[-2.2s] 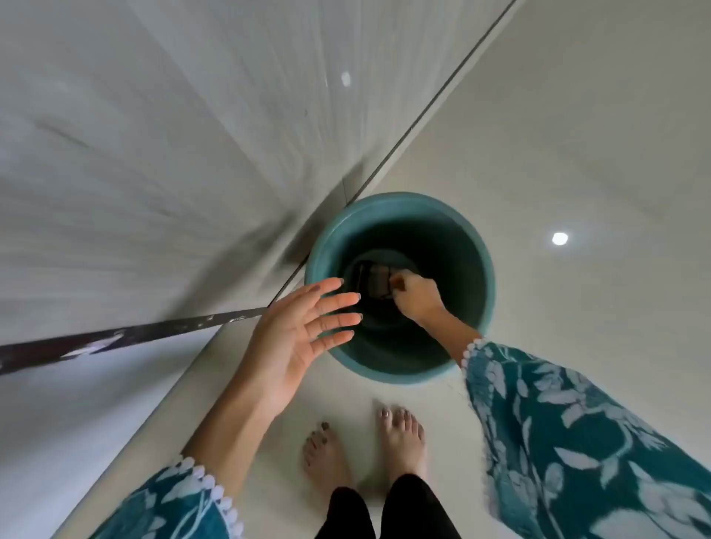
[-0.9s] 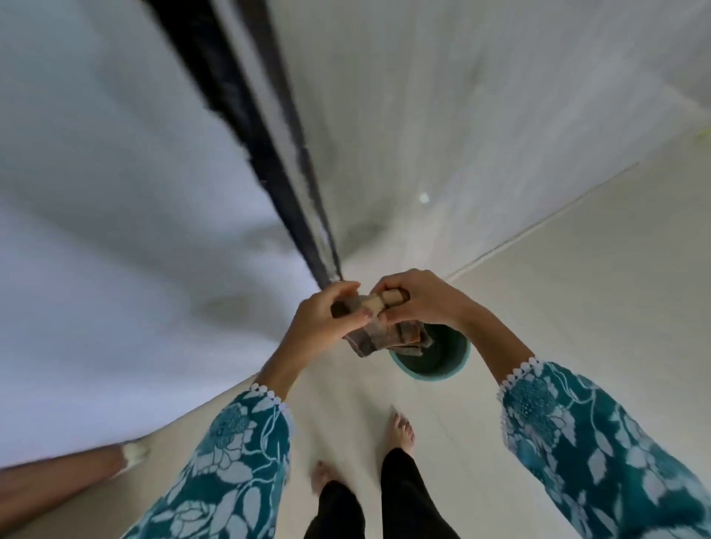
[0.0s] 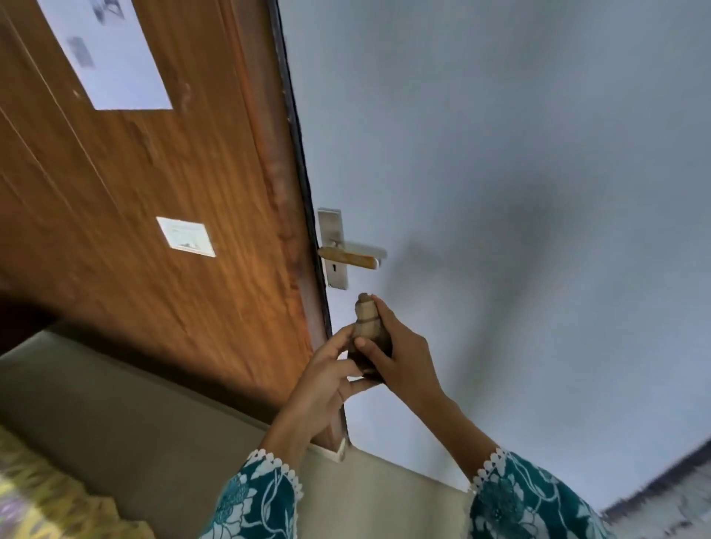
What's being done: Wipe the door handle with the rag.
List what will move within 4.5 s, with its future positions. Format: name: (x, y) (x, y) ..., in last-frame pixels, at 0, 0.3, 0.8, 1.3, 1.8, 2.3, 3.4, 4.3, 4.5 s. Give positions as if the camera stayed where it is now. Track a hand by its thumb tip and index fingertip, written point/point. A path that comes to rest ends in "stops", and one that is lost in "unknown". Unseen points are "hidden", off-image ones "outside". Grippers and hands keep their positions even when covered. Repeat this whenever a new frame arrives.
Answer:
brown plaid rag: (370, 335) (388, 296) (378, 245) (337, 239) (352, 250) (359, 252) (378, 286) (351, 291) (327, 285)
left hand: (368, 372)/(376, 329) (334, 311)/(334, 289) (277, 238)/(264, 216) (286, 224)/(274, 200) (288, 230)/(272, 202) stops
right hand: (356, 335)/(369, 292) (380, 294)/(390, 268) (381, 248)/(374, 228) (323, 238)/(319, 236) (365, 251)/(352, 253) (368, 260)/(355, 256) (382, 283)/(380, 258) (360, 281)/(368, 266) (337, 276)/(343, 263)

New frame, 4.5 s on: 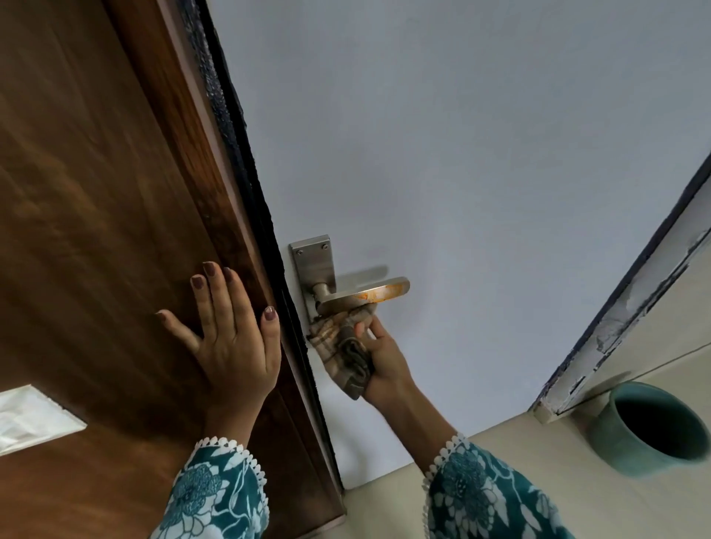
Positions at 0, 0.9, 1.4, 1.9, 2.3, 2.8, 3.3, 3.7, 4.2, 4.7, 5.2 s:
brown plaid rag: (342, 349) (313, 348) (366, 340) (427, 315) (392, 320) (399, 320) (335, 336) (344, 322) (323, 338) (316, 323) (331, 333)
left hand: (263, 304)/(222, 267) (248, 309)/(223, 270) (248, 309)/(222, 270) (254, 309)/(222, 270) stops
right hand: (350, 330)/(345, 307) (311, 325)/(295, 321) (365, 307)/(343, 313) (427, 306)/(429, 271) (393, 309)/(403, 284) (401, 308)/(409, 284) (338, 331)/(340, 306) (345, 318)/(352, 295) (329, 342)/(323, 326) (317, 323)/(317, 307) (331, 323)/(336, 299)

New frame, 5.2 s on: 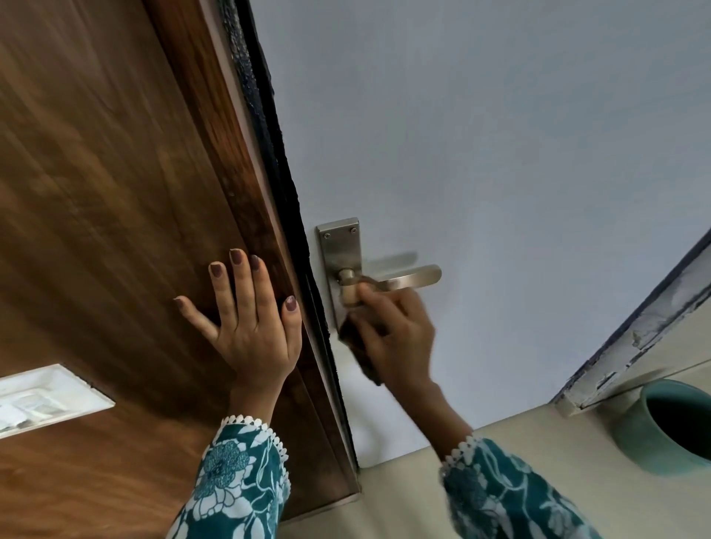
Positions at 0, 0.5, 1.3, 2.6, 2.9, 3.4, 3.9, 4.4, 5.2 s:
brown plaid rag: (358, 320) (429, 305) (448, 279) (350, 289) (344, 291) (421, 280) (387, 301) (406, 298) (391, 306)
right hand: (357, 310)/(363, 285) (430, 288)/(442, 264) (443, 260)/(449, 225) (367, 288)/(357, 259) (359, 282)/(352, 264) (424, 283)/(418, 255) (403, 287)/(386, 276) (416, 284)/(405, 276) (409, 290)/(394, 283)

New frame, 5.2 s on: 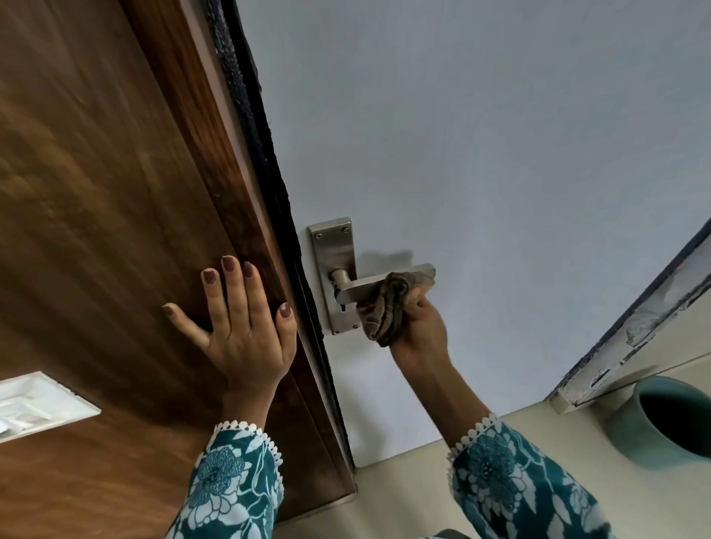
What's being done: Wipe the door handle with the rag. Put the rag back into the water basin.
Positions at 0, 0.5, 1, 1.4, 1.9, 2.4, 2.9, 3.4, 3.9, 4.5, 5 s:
brown plaid rag: (386, 307) (359, 277) (335, 293) (393, 281) (466, 306) (470, 369) (651, 398) outside outside (684, 423) (640, 432)
left hand: (278, 304)/(243, 263) (278, 301)/(244, 262) (278, 303)/(244, 265) (278, 302)/(243, 263) (303, 305)/(268, 259) (458, 357)/(450, 340) (645, 369)/(633, 368) outside outside (682, 388)/(687, 390) (653, 393)/(657, 394)
right hand: (403, 291)/(388, 284) (370, 278)/(363, 243) (352, 290)/(344, 265) (402, 288)/(398, 257) (469, 287)/(460, 280) (523, 311)/(462, 330) (675, 403)/(653, 388) outside outside (694, 426)/(690, 423) (657, 433)/(655, 438)

